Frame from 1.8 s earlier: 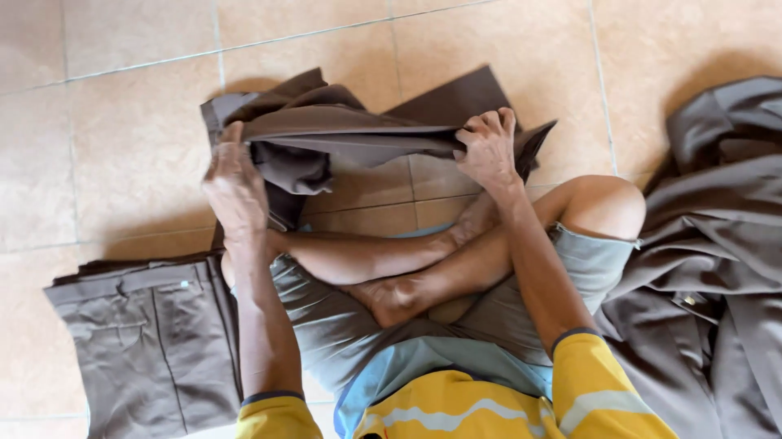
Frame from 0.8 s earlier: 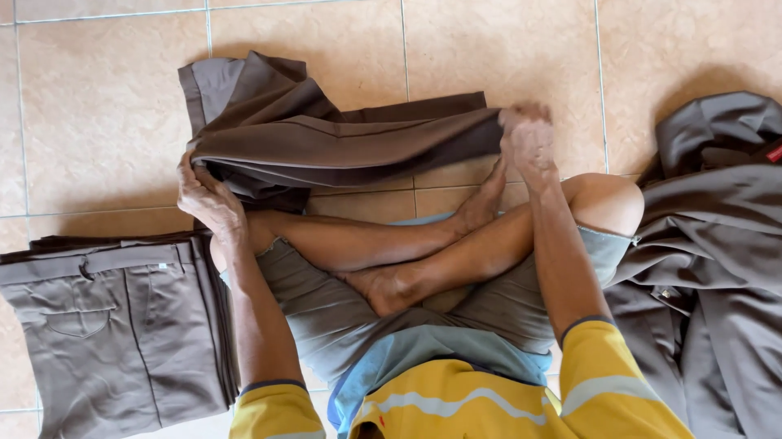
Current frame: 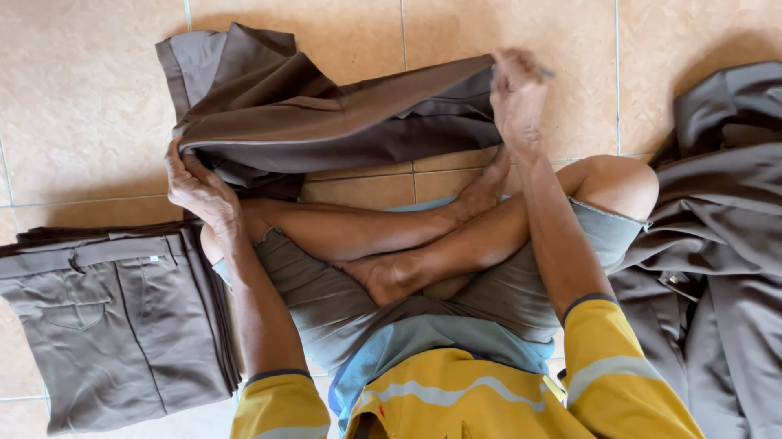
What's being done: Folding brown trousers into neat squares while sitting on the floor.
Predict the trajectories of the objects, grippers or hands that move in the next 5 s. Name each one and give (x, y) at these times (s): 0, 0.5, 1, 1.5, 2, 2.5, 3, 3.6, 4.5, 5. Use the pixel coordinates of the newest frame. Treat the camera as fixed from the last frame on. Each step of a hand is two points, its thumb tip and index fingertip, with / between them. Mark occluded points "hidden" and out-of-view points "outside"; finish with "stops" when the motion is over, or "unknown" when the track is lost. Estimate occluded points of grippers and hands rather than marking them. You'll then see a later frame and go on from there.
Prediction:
brown trousers: (324, 119) (326, 114) (325, 114) (326, 73) (337, 93) (316, 95) (320, 102) (311, 110) (318, 109) (317, 113)
left hand: (188, 156)/(181, 135) (183, 158)/(179, 132) (186, 150)/(179, 130) (135, 53)/(141, 41) (227, 181)/(226, 165) (314, 162)/(293, 129) (276, 119)/(254, 104) (237, 123)/(241, 127) (330, 137)/(312, 114) (364, 166)/(351, 135)
right hand: (494, 74)/(488, 59) (474, 112)/(468, 97) (533, 70)/(523, 60) (594, 11)/outside (509, 128)/(510, 109) (498, 99)/(511, 92) (510, 101)/(512, 105) (507, 108)/(520, 111) (527, 97)/(534, 97) (542, 94)/(546, 97)

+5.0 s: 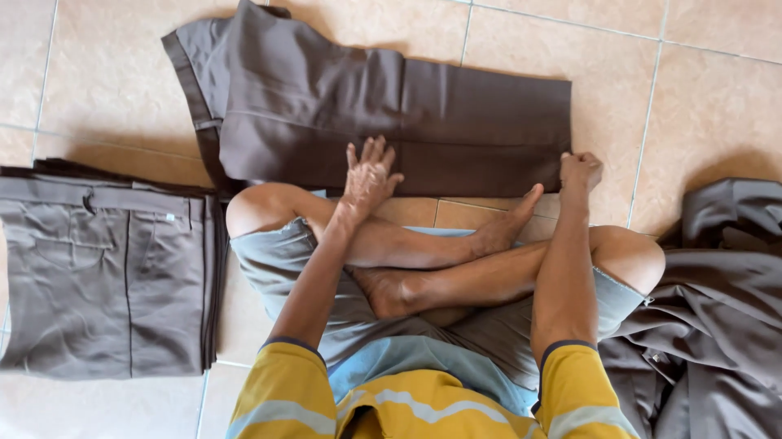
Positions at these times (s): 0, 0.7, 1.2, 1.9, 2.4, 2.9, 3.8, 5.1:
brown trousers: (360, 119) (374, 114) (377, 111) (333, 106) (393, 107) (409, 112) (389, 110) (372, 114)
left hand: (393, 179)/(390, 147) (404, 176)/(400, 175) (410, 179)/(407, 181) (413, 192)/(412, 181) (432, 190)/(419, 185) (422, 191)/(422, 154) (401, 178)/(399, 144) (389, 166)/(381, 165)
right hand: (568, 155)/(571, 158) (579, 153)/(580, 160) (582, 151)/(581, 156) (466, 120)/(478, 127) (595, 136)/(624, 131) (536, 162)/(549, 147) (556, 146)/(577, 147) (544, 143)/(551, 145)

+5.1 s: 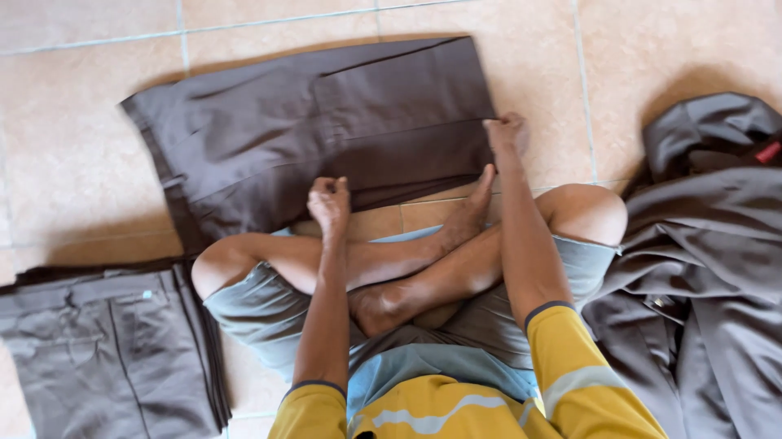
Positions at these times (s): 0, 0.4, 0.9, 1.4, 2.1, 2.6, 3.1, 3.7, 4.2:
brown trousers: (312, 137) (336, 131) (337, 121) (334, 121) (347, 130) (358, 139) (311, 135) (347, 127) (341, 130)
left hand: (340, 182)/(333, 184) (364, 188)/(330, 162) (381, 182)/(383, 184) (400, 186)/(397, 186) (381, 178)/(369, 154) (389, 205)/(387, 183) (422, 207)/(425, 204) (301, 165)/(283, 162) (267, 160)/(267, 165)
right hand: (487, 120)/(494, 120) (513, 112)/(519, 111) (500, 107)/(513, 110) (508, 110)/(510, 112) (524, 117)/(533, 119) (522, 64)/(526, 63) (341, 139)/(337, 129) (435, 132)/(443, 147) (420, 150)/(435, 155)

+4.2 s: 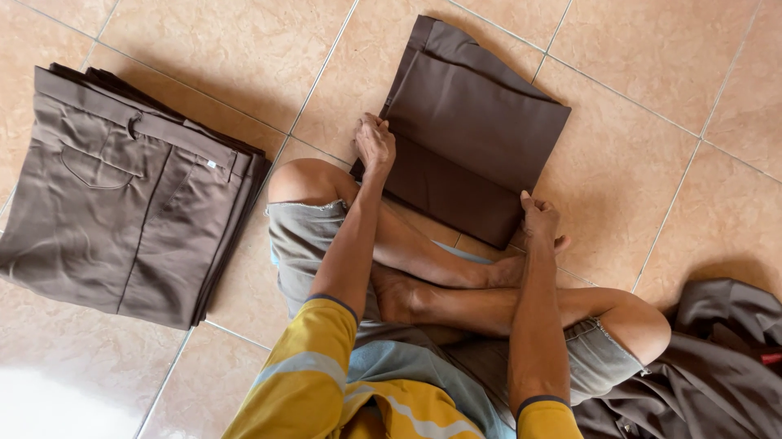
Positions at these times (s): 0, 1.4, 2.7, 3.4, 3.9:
brown trousers: (467, 134) (478, 77) (528, 130) (517, 139) (509, 128)
left hand: (385, 121)/(381, 125) (639, 84)/(616, 67) (450, 161)/(452, 154) (452, 208)/(446, 214) (414, 124)/(412, 101)
right hand: (523, 192)/(529, 203) (547, 178)/(542, 169) (545, 203)/(561, 206) (508, 198)/(539, 179) (457, 222)/(479, 194)

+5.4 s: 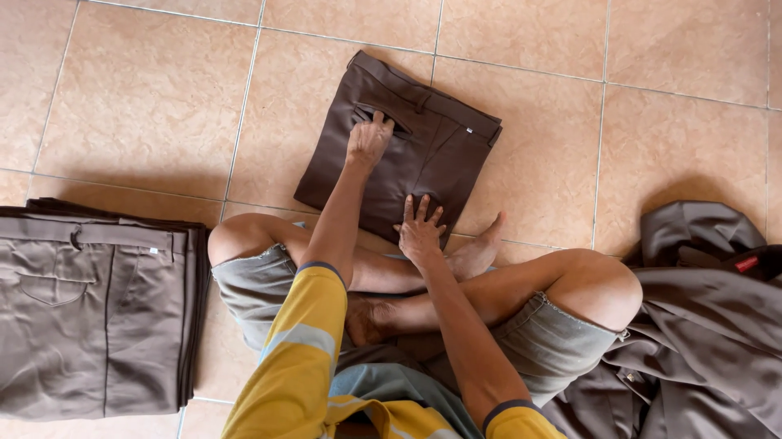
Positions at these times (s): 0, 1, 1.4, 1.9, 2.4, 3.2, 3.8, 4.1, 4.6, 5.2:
brown trousers: (401, 149) (401, 149) (401, 149) (401, 149) (402, 155) (389, 138) (386, 138) (386, 138) (398, 146) (396, 144)
left hand: (381, 127)/(381, 133) (385, 144)/(376, 123) (386, 140)/(373, 115) (381, 154)/(362, 130) (374, 221)/(341, 201) (368, 173)/(332, 152) (359, 175)/(326, 144) (361, 176)/(329, 146) (329, 162)/(309, 153) (335, 159)/(311, 157)
right hand: (395, 226)/(411, 198) (396, 227)/(411, 196) (397, 227)/(412, 198) (399, 226)/(415, 196) (407, 218)/(416, 197) (451, 196)/(463, 197) (418, 178)/(442, 157) (421, 179)/(443, 158) (453, 176)/(473, 174) (452, 169)/(473, 173)

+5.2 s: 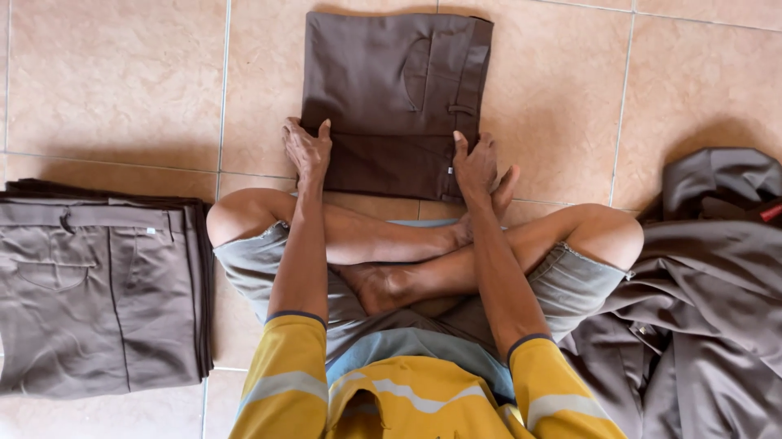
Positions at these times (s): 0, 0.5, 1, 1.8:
brown trousers: (396, 105) (401, 112) (386, 121) outside
left hand: (328, 124)/(301, 123) (331, 129)/(303, 123) (311, 132)/(289, 120) outside
right hand: (459, 133)/(482, 136) (461, 133)/(484, 137) (459, 110)/(465, 108) (13, 260)/(14, 249)

